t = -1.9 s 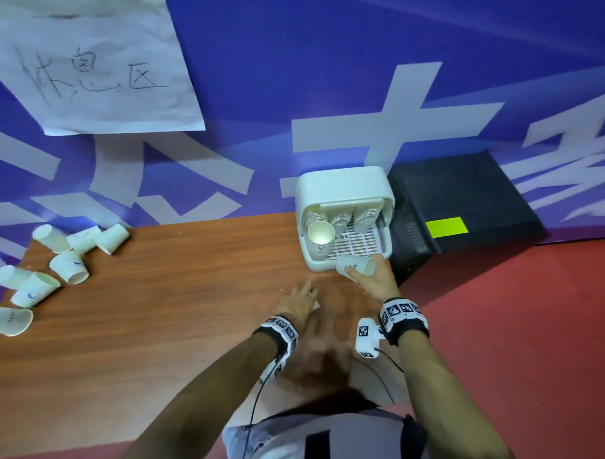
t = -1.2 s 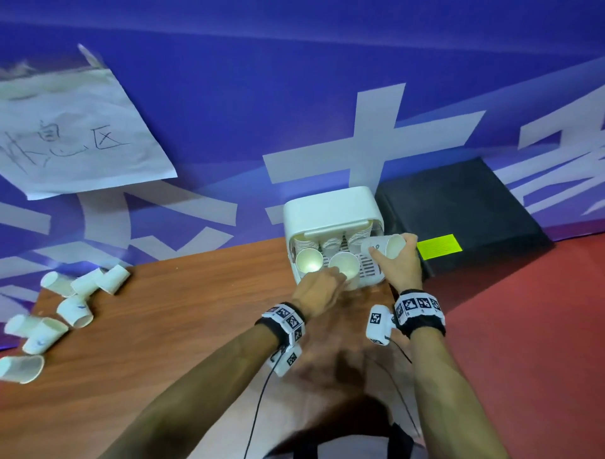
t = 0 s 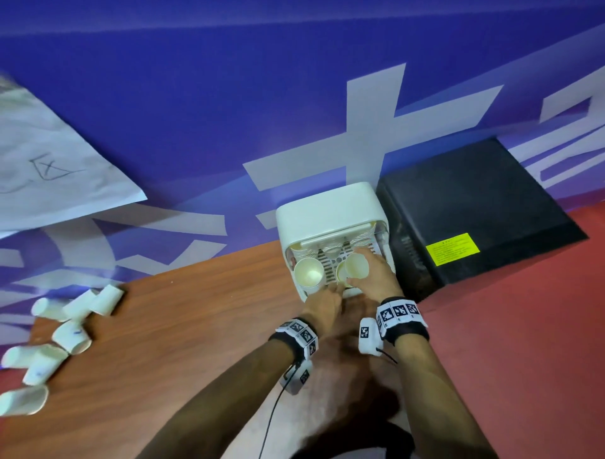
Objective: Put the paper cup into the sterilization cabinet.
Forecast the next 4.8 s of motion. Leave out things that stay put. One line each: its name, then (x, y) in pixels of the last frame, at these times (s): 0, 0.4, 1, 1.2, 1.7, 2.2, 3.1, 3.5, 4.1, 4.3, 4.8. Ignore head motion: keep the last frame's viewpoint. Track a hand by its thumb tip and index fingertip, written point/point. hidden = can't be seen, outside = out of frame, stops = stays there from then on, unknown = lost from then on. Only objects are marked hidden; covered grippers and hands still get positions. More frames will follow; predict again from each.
white paper cup: (355, 267) (345, 272) (339, 267) stops
white paper cup: (23, 401) (23, 401) (23, 401) (23, 401) (23, 401) (23, 401) (20, 400) (40, 411) (28, 406) (29, 404) (37, 402)
left hand: (336, 309)/(341, 283) (330, 320)/(339, 283) (334, 311)/(339, 273) (335, 310)/(339, 273) (303, 265)/(304, 268) (120, 351)/(120, 351) (6, 413)/outside (18, 409)/(24, 412) (2, 408)/outside (4, 405)/outside (21, 399)/(11, 384)
right hand: (347, 280)/(353, 251) (350, 282)/(350, 255) (351, 273)/(344, 253) (349, 272)/(342, 252) (327, 252)/(325, 253) (142, 313)/(146, 307) (16, 379)/(22, 362) (29, 372)/(36, 357) (12, 385)/(25, 372) (12, 371)/(27, 365) (12, 373)/(32, 365)

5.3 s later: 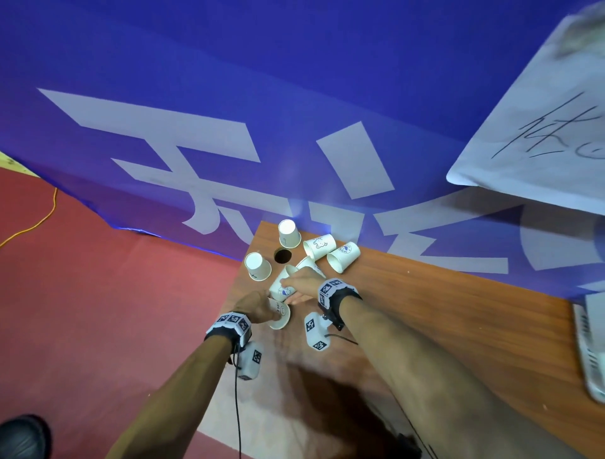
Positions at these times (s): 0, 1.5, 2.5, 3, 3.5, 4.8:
white paper cup: (278, 314) outside outside outside outside outside
white paper cup with blue logo: (283, 286) outside outside outside outside outside
left hand: (281, 320)/(274, 302) outside outside outside outside outside
right hand: (280, 284)/(283, 285) outside outside outside outside outside

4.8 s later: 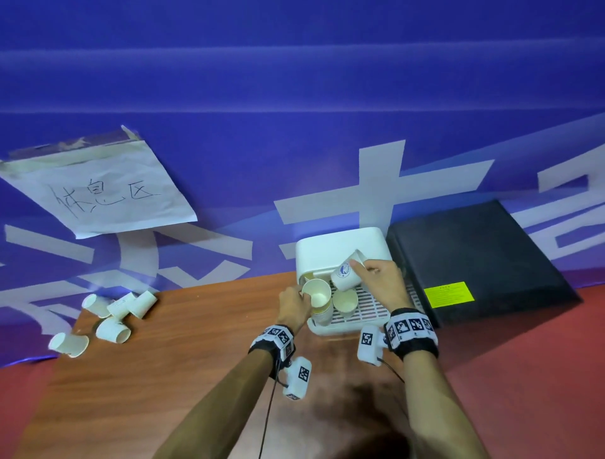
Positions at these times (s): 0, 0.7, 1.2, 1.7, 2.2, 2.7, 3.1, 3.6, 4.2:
white paper cup with blue logo: (348, 273) (317, 290) (319, 292) (314, 299) (329, 299) (351, 293) (347, 302) (344, 300) (340, 304)
left hand: (305, 296)/(308, 304) (303, 287)/(304, 316) (307, 285)/(307, 315) (303, 302)/(308, 310) (315, 298)/(311, 294) (300, 301)/(305, 313) (301, 302)/(309, 313) (304, 300)/(306, 314) (287, 288)/(286, 288)
right hand: (352, 263)/(366, 283) (314, 307)/(328, 315) (309, 311)/(313, 308) (319, 309)/(317, 312) (339, 290)/(336, 289) (347, 292)/(347, 291) (350, 302)/(353, 302) (343, 303)/(350, 301) (323, 280)/(323, 286)

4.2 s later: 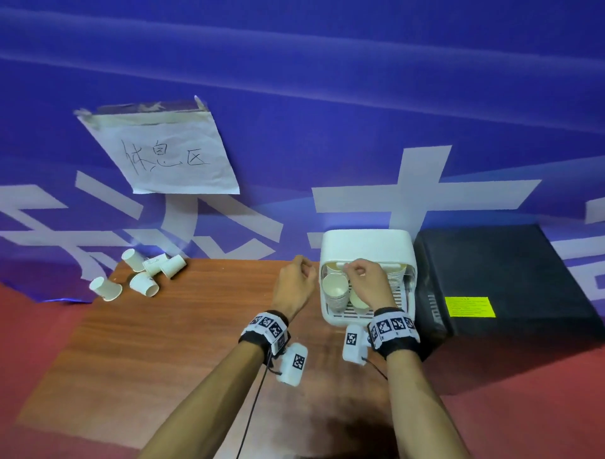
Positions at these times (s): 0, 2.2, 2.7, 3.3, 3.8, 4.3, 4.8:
white paper cup with blue logo: (144, 284) (148, 288) (165, 271) (228, 265) (317, 294) (358, 288) (366, 292)
white paper cup with blue logo: (173, 266) (165, 261) (181, 257) (257, 268) (369, 291) (412, 290) (410, 282)
left hand: (313, 269)/(312, 269) (145, 294)/(143, 292) (166, 275)/(155, 277) (225, 268)/(210, 278) (311, 297)/(303, 303) (349, 303)/(353, 305) (353, 302)/(359, 303)
right hand: (347, 268)/(346, 275) (169, 273)/(174, 268) (173, 265)/(191, 263) (254, 271)/(261, 286) (369, 285)/(376, 301) (411, 292)/(418, 310) (408, 286)/(414, 296)

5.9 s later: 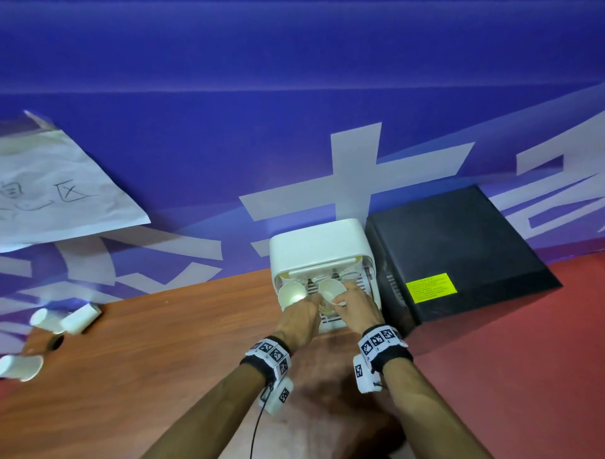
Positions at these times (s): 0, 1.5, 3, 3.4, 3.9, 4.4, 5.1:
white paper cup: (20, 367) (20, 367) (20, 367) (28, 363) (56, 385) (67, 391) (111, 326)
white paper cup with dark print: (81, 319) (81, 319) (81, 319) (81, 319) (79, 319) (109, 315) (127, 289)
left hand: (310, 313)/(319, 303) (308, 302)/(310, 296) (19, 387)/(1, 378) (12, 370)/(1, 353) (32, 384)/(30, 378) (43, 391)/(44, 379) (83, 330)/(78, 336)
right hand: (330, 305)/(332, 307) (326, 294)/(326, 294) (19, 365)/(21, 343) (63, 347)/(48, 330) (57, 346)/(50, 325) (96, 313)/(98, 306) (97, 298)/(113, 302)

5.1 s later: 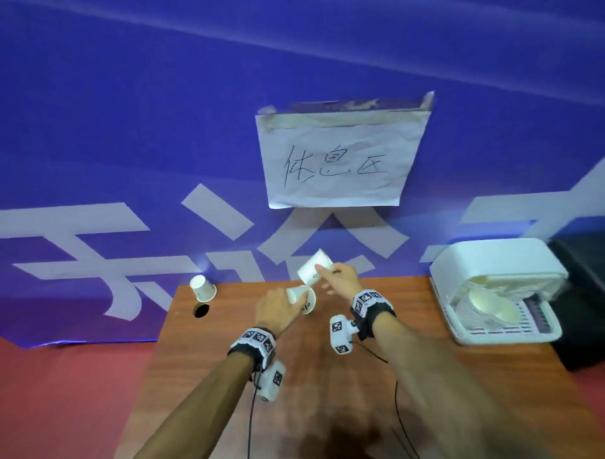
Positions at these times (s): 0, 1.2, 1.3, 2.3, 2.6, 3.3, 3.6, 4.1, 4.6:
white paper cup: (302, 298) (549, 314) (555, 321) (517, 316) (532, 310) (518, 305) (508, 302) (494, 313) (484, 321)
white paper cup with dark print: (315, 267) (544, 276) (547, 284) (536, 300) (538, 286) (574, 290) (564, 278) (561, 282) (551, 294)
left hand: (306, 294)/(287, 300) outside/(568, 302) outside/(575, 314) (532, 326)/(527, 322) (544, 313)/(542, 290) (532, 302)/(528, 314) (523, 295)/(520, 319) (512, 313)/(503, 319) (501, 326)/(491, 330)
right hand: (315, 267)/(320, 275) (595, 285)/(566, 282) (598, 291)/(569, 289) (574, 303)/(539, 308) (586, 288)/(552, 297) outside (593, 274)/(600, 287) (596, 279)/(599, 298) (575, 297)/(598, 305)

